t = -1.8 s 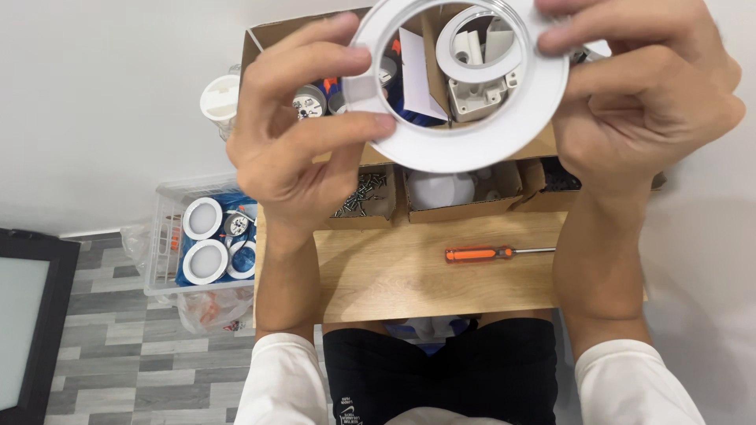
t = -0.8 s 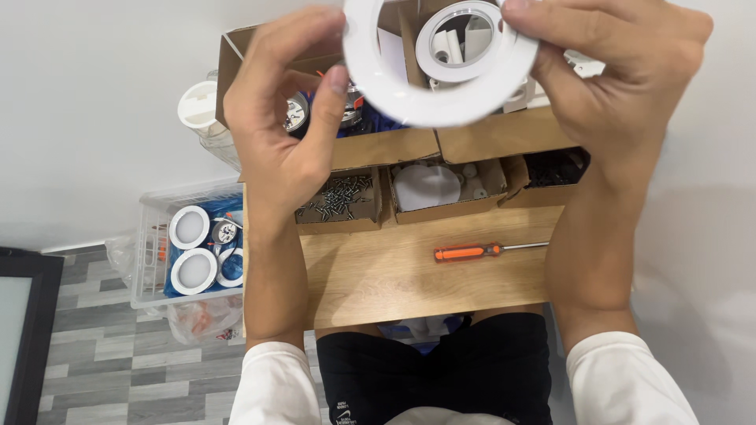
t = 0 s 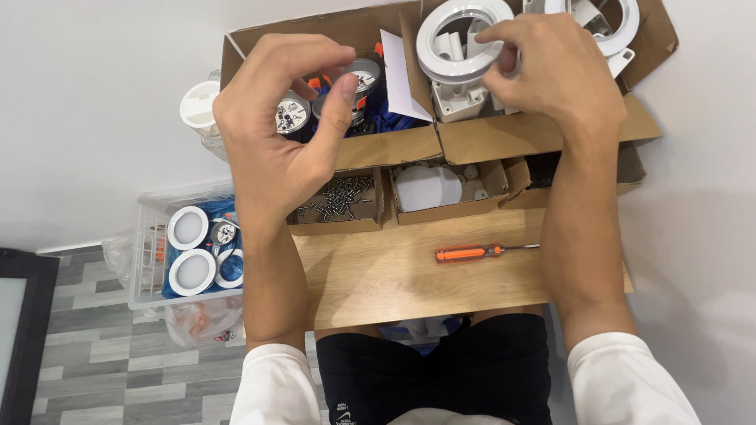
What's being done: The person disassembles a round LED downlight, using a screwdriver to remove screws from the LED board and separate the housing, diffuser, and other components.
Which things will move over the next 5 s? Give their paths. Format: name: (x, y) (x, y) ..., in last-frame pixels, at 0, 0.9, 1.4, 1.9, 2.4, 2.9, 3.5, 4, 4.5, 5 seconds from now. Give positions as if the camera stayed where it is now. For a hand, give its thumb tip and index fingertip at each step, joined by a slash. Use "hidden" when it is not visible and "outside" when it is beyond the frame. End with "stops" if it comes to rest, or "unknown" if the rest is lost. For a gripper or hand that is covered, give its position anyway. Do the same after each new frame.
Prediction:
grey downlight housing with LED board: hidden hidden hidden hidden hidden (35, 249) (309, 214) (417, 163) (461, 129) (443, 114)
round white-rimmed diffuser cover: (191, 272) (191, 272) (191, 272) (188, 269) (171, 266) (20, 257) (244, 233) (389, 178) (417, 132) (360, 121)
right hand: (510, 77)/(483, 51) (320, 329)/(312, 313) (314, 340)/(286, 320) (302, 336)/(277, 318) (305, 339)/(279, 320) (306, 350)/(283, 325) (333, 341)/(346, 147) (481, 194)/(392, 81) (501, 157)/(434, 58) (470, 145)/(421, 42)

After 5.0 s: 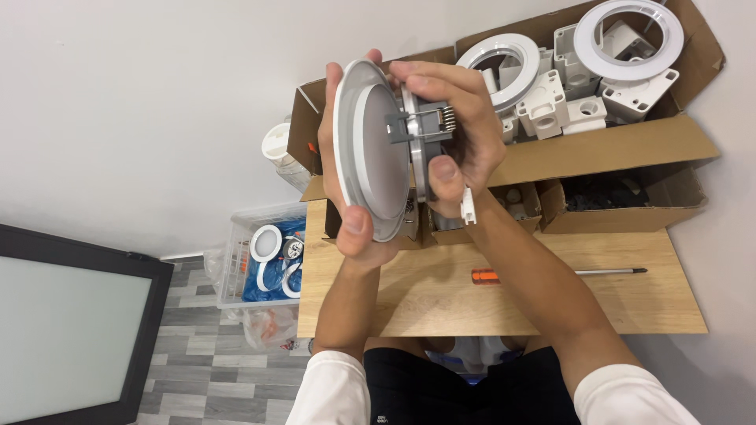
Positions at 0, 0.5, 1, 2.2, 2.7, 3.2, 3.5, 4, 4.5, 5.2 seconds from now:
grey downlight housing with LED board: (428, 144) (429, 147) (418, 252) (460, 358) (446, 311) (462, 315) stops
round white-rimmed diffuser cover: (370, 151) (315, 174) (320, 295) (350, 300) stops
orange-handled screwdriver: (576, 273) (576, 273) (576, 273) (576, 273) (576, 273) (586, 255) (690, 288) (575, 278) (563, 282) (536, 288)
left hand: (361, 213)/(336, 77) (254, 203)/(279, 102) (275, 303)/(304, 256) (482, 413)/(438, 320) (478, 349)/(425, 283) (493, 357)/(442, 287) stops
right hand: (444, 166)/(414, 96) (480, 147)/(424, 87) (457, 211)/(379, 223) (491, 319)/(465, 330) (514, 291)/(513, 265) (540, 269)/(544, 258) (711, 285)/(693, 280) (566, 285)/(625, 251) (547, 295)/(590, 259) (506, 303)/(530, 270)

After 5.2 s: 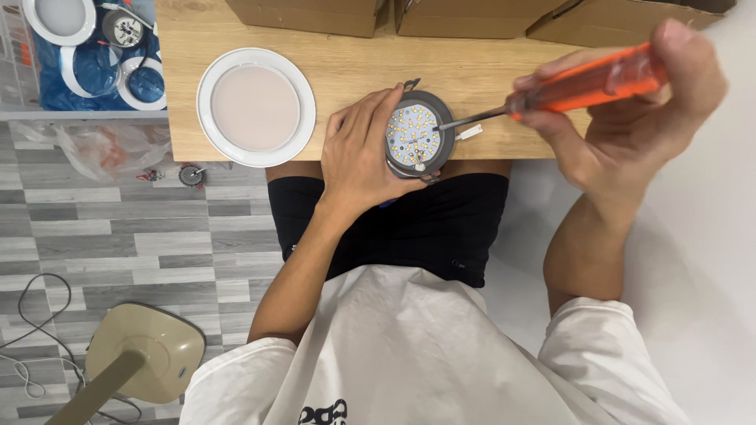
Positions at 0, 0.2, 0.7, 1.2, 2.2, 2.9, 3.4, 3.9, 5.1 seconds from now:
orange-handled screwdriver: (534, 102) (535, 97) (524, 70) (513, 58) (493, 102) (475, 111) (473, 106) (447, 126) (514, 125)
right hand: (527, 113)/(672, 43) (537, 107)/(696, 27) (527, 62)/outside (545, 52)/outside (485, 118)/(618, 44) (478, 133)/(600, 48) (497, 126)/(593, 36) (454, 152)/(522, 81) (511, 142)/(643, 65)

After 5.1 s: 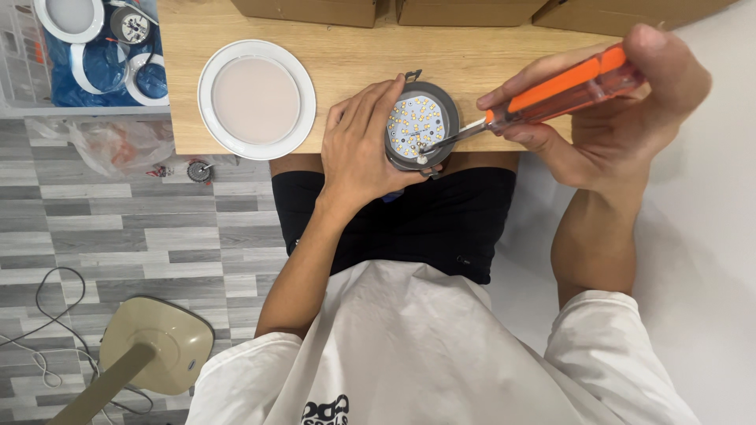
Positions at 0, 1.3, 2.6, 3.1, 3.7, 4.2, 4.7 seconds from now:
grey downlight housing with LED board: (419, 125) (420, 125) (408, 187) (412, 228) (410, 224) (400, 250) (400, 218)
orange-handled screwdriver: (510, 112) (478, 143) (580, 168) (474, 219) (480, 222) (471, 253) (470, 229)
left hand: (445, 175)/(402, 86) (443, 172)/(402, 86) (423, 235)/(394, 142) (398, 273)/(405, 186) (398, 258)/(363, 242) (380, 280)/(360, 254) (372, 243)/(358, 215)
right hand: (510, 132)/(644, 44) (498, 159)/(539, 119) (573, 149)/(613, 115) (434, 228)/(441, 203) (435, 230)/(456, 213) (424, 259)/(447, 240) (420, 239)/(445, 220)

